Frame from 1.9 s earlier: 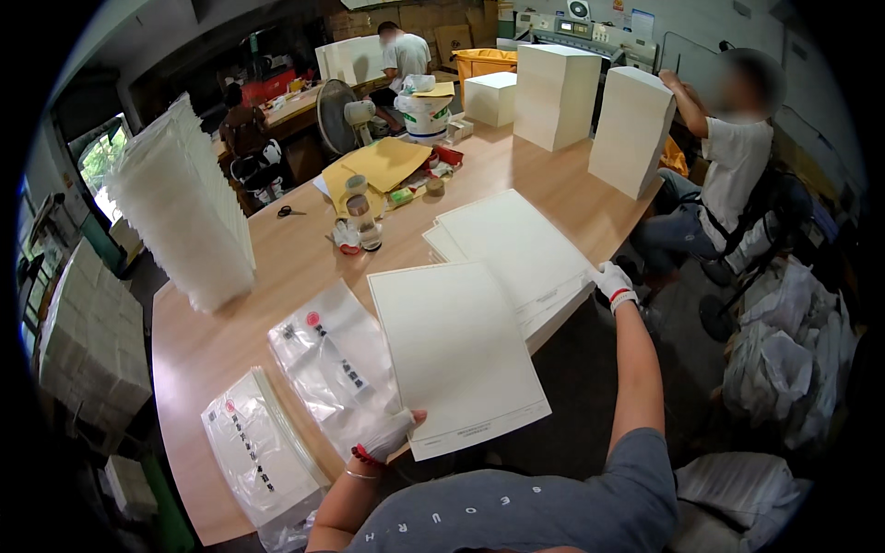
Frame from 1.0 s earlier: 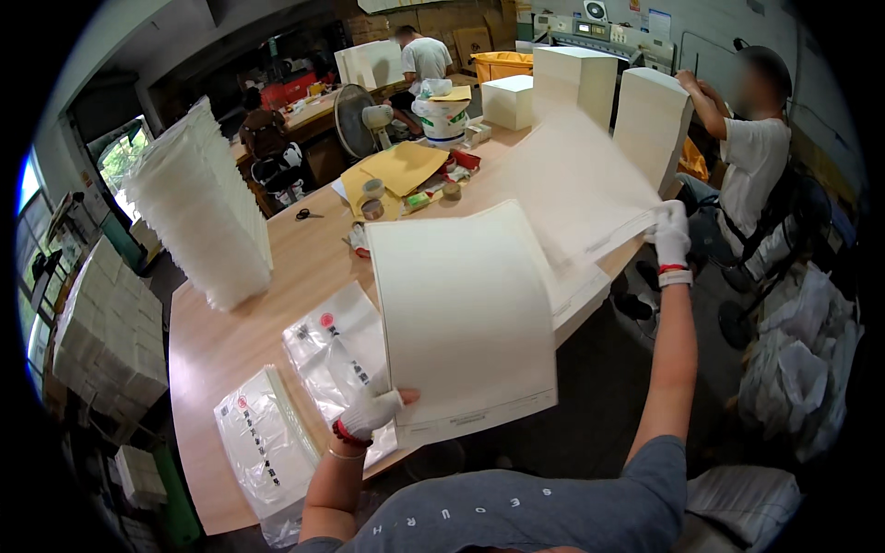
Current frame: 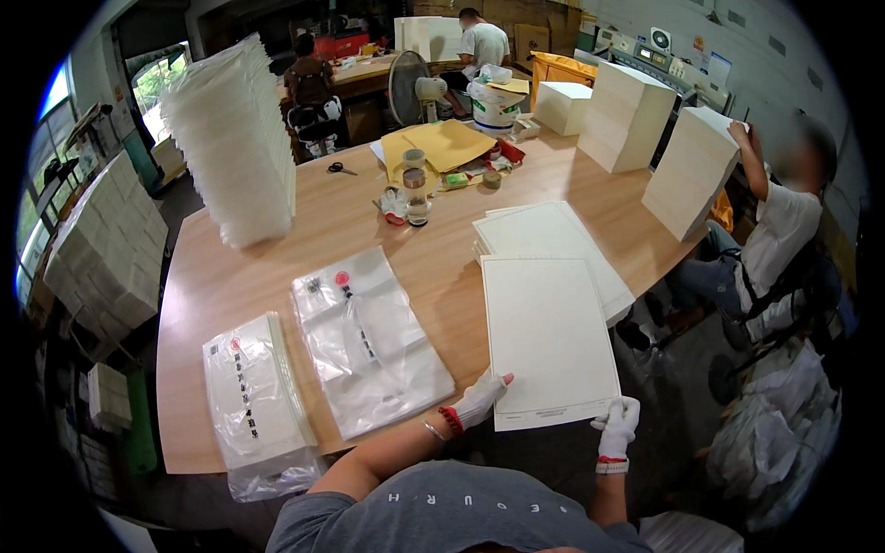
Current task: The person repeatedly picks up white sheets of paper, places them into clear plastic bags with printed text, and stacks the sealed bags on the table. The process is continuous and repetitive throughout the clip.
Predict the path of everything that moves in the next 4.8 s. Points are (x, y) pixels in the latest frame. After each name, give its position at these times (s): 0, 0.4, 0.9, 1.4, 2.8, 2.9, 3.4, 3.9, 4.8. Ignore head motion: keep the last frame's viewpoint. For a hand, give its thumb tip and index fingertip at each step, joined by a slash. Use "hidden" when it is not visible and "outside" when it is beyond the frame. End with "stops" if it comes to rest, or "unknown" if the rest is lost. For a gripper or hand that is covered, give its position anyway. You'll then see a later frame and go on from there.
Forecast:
bundle of white paper sheets: (549, 340) (543, 337) (540, 342) (428, 380) (393, 390) (392, 389) (251, 389) stops
clear printed plastic bag: (368, 340) (368, 340) (368, 340) (336, 352) (389, 394) (387, 394) (253, 400) stops
clear printed plastic bag: hidden hidden hidden hidden (333, 310) (333, 310) (333, 310) (352, 344) (355, 337)
left hand: (510, 375)/(511, 363) (500, 379)/(492, 361) (507, 423)/(506, 397) (378, 311)/(385, 300) (369, 479)/(372, 476) (366, 477)/(373, 476) (238, 472)/(240, 469) (390, 403)/(383, 394) (367, 321)/(368, 312)
right hand: (619, 398)/(616, 400) (622, 353)/(619, 343) (522, 383)/(533, 364) (447, 421)/(455, 411) (500, 423)/(496, 422) (455, 438)/(448, 434) (305, 459)/(311, 463) (405, 453)/(406, 453) (367, 359)/(364, 347)

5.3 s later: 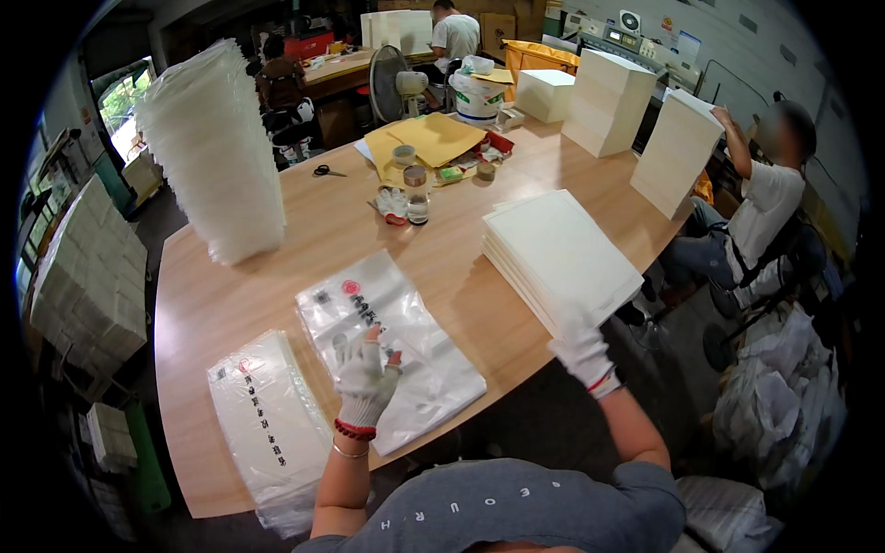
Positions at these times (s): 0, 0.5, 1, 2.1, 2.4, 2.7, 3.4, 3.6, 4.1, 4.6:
bundle of white paper sheets: (564, 254) (572, 257) (534, 347) (457, 403) (436, 383) (431, 394) (420, 394) (315, 387) (268, 415) (268, 415)
clear printed plastic bag: (390, 348) (392, 349) (392, 349) (395, 333) (396, 334) (416, 368) (421, 399) (320, 401) (272, 426) (272, 426)
clear printed plastic bag: hidden hidden hidden hidden hidden (339, 318) (339, 318) (339, 318) (339, 318) (382, 350)
left hand: (394, 357)/(375, 329) (520, 353)/(527, 351) (498, 396)/(499, 377) (444, 368)/(441, 350) (362, 377)/(357, 371) (390, 436)/(385, 429) (410, 486)/(414, 486) (321, 517)/(330, 519) (274, 495)/(263, 489) (423, 387)/(416, 390)
right hand: (553, 343)/(557, 318) (577, 315)/(576, 294) (600, 353)/(586, 357) (468, 341)/(485, 319) (461, 343)/(455, 320) (486, 399)/(480, 364) (488, 430)/(478, 423) (404, 430)/(395, 425) (375, 476)/(374, 478) (469, 444)/(466, 443)

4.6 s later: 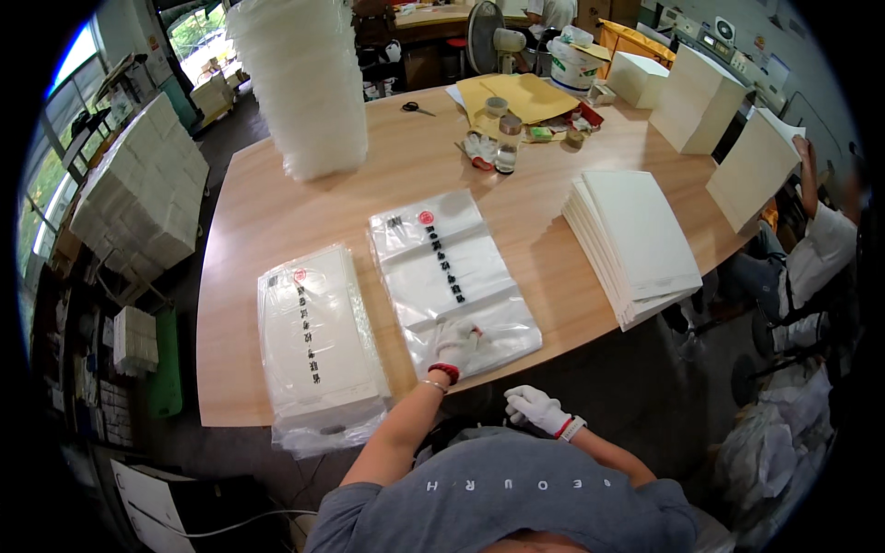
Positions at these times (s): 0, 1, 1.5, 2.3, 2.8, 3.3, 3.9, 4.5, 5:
bundle of white paper sheets: (642, 235) (642, 235) (647, 235) (611, 298) (512, 349) (480, 333) (483, 327) (378, 308) (315, 330)
clear printed plastic bag: (452, 283) (450, 277) (459, 282) (459, 282) (455, 274) (457, 270) (484, 331) (380, 323) (317, 342)
left hand: (480, 332)/(472, 333) (481, 279)/(472, 254) (523, 324)/(525, 298) (563, 386)/(580, 347) (549, 327)/(557, 305) (424, 311)/(423, 304) (451, 423)/(451, 412) (340, 438)/(348, 440) (316, 451)/(317, 450)
right hand: (512, 399)/(508, 397) (478, 323)/(475, 313) (640, 283)/(652, 264) (576, 348)/(582, 333) (523, 342)/(520, 327) (524, 292)/(528, 269) (555, 394)/(551, 384) (457, 375)/(443, 366) (414, 420)/(413, 420)

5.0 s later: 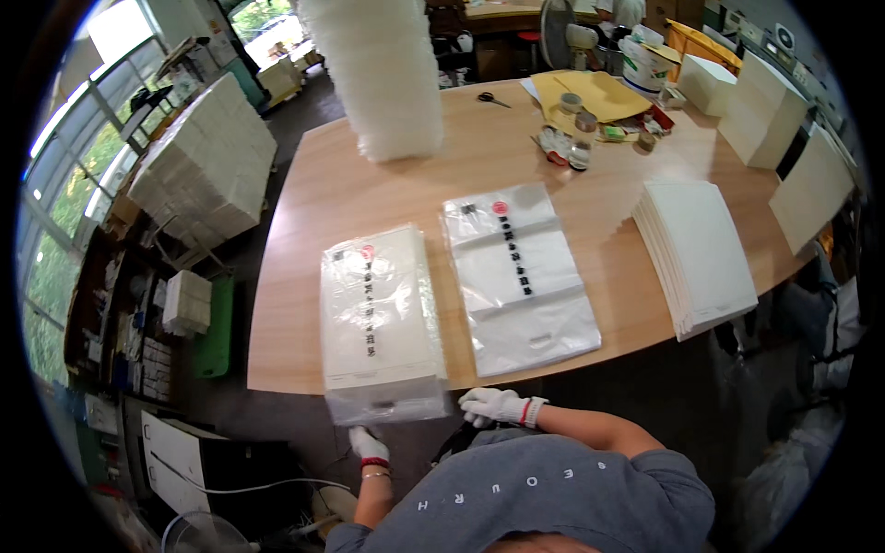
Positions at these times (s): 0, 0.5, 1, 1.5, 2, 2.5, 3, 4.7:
bundle of white paper sheets: (700, 249) (700, 249) (700, 249) (700, 249) (705, 249) (664, 327) (648, 314) (549, 325)
clear printed plastic bag: (520, 279) (530, 272) (526, 269) (530, 267) (526, 268) (526, 268) (526, 268) (552, 330)
left hand: (360, 424)/(362, 423) (540, 335)/(536, 333) (488, 263)/(493, 265) (556, 261)/(554, 239) (582, 317)/(592, 299) (613, 353)/(616, 346) (587, 332)/(590, 282) (499, 417)/(503, 415)
right hand: (465, 405)/(463, 405) (576, 381)/(571, 378) (564, 315)/(573, 307) (535, 315)/(536, 298) (696, 316)/(706, 297) (697, 351)/(690, 347) (631, 364)/(633, 353) (617, 411)/(611, 399)

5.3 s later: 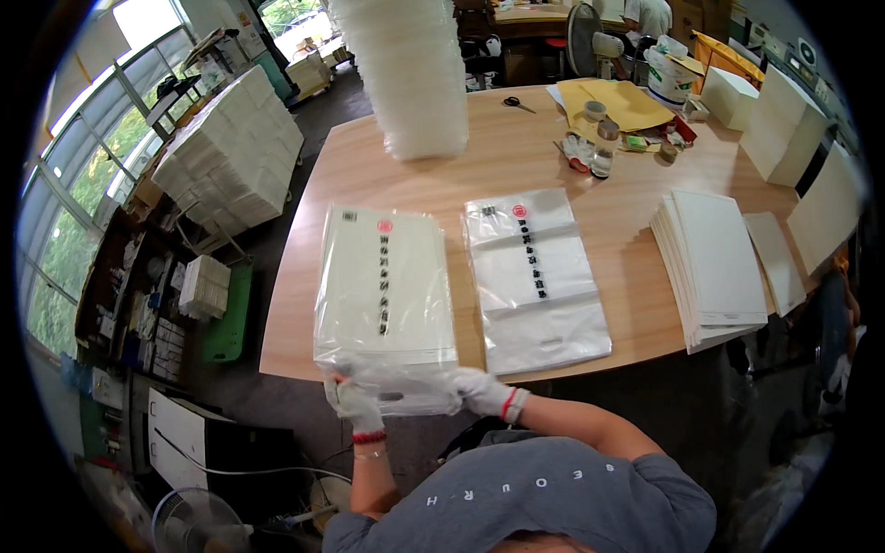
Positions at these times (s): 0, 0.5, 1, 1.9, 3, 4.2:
bundle of white paper sheets: (384, 288) (394, 304) stops
bundle of white paper sheets: (718, 259) (718, 259) (718, 259) (718, 259) (668, 341) (559, 333)
left hand: (343, 378)/(348, 377) (444, 427)/(447, 427) (548, 339)/(544, 335) (562, 266)/(559, 243) (624, 380)/(629, 361) (513, 299)/(511, 278)
right hand: (449, 378)/(441, 381) (515, 401)/(511, 400) (582, 385)/(576, 385) (547, 313)/(549, 305) (703, 370)/(692, 369) (600, 299)/(608, 289)

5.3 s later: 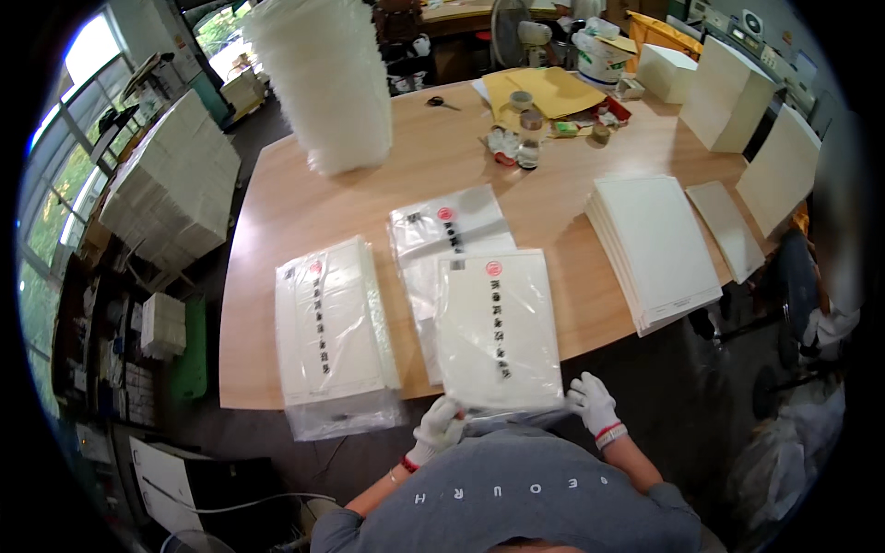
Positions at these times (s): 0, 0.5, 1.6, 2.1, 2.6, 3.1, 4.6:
bundle of white paper sheets: (498, 332) (321, 314) (332, 315) stops
clear printed plastic bag: (498, 336) (323, 326) (332, 326) stops
bundle of white paper sheets: (658, 249) (658, 249) (658, 249) (658, 249) (665, 243) (652, 286) (492, 333)
clear printed plastic bag: (447, 229) (447, 229) (470, 274) (474, 272) (483, 273) (476, 281) (479, 258)
left hand: (458, 418)/(459, 418) (284, 394)/(284, 389) (492, 316)/(492, 317) (505, 251)/(506, 245) (479, 288)/(473, 260) (590, 329)/(603, 334) (443, 292)/(432, 273)
right hand: (585, 380)/(577, 378) (382, 399)/(381, 405) (497, 317)/(491, 318) (489, 308)/(488, 296) (642, 320)/(654, 289) (612, 354)/(613, 347) (541, 288)/(552, 267)

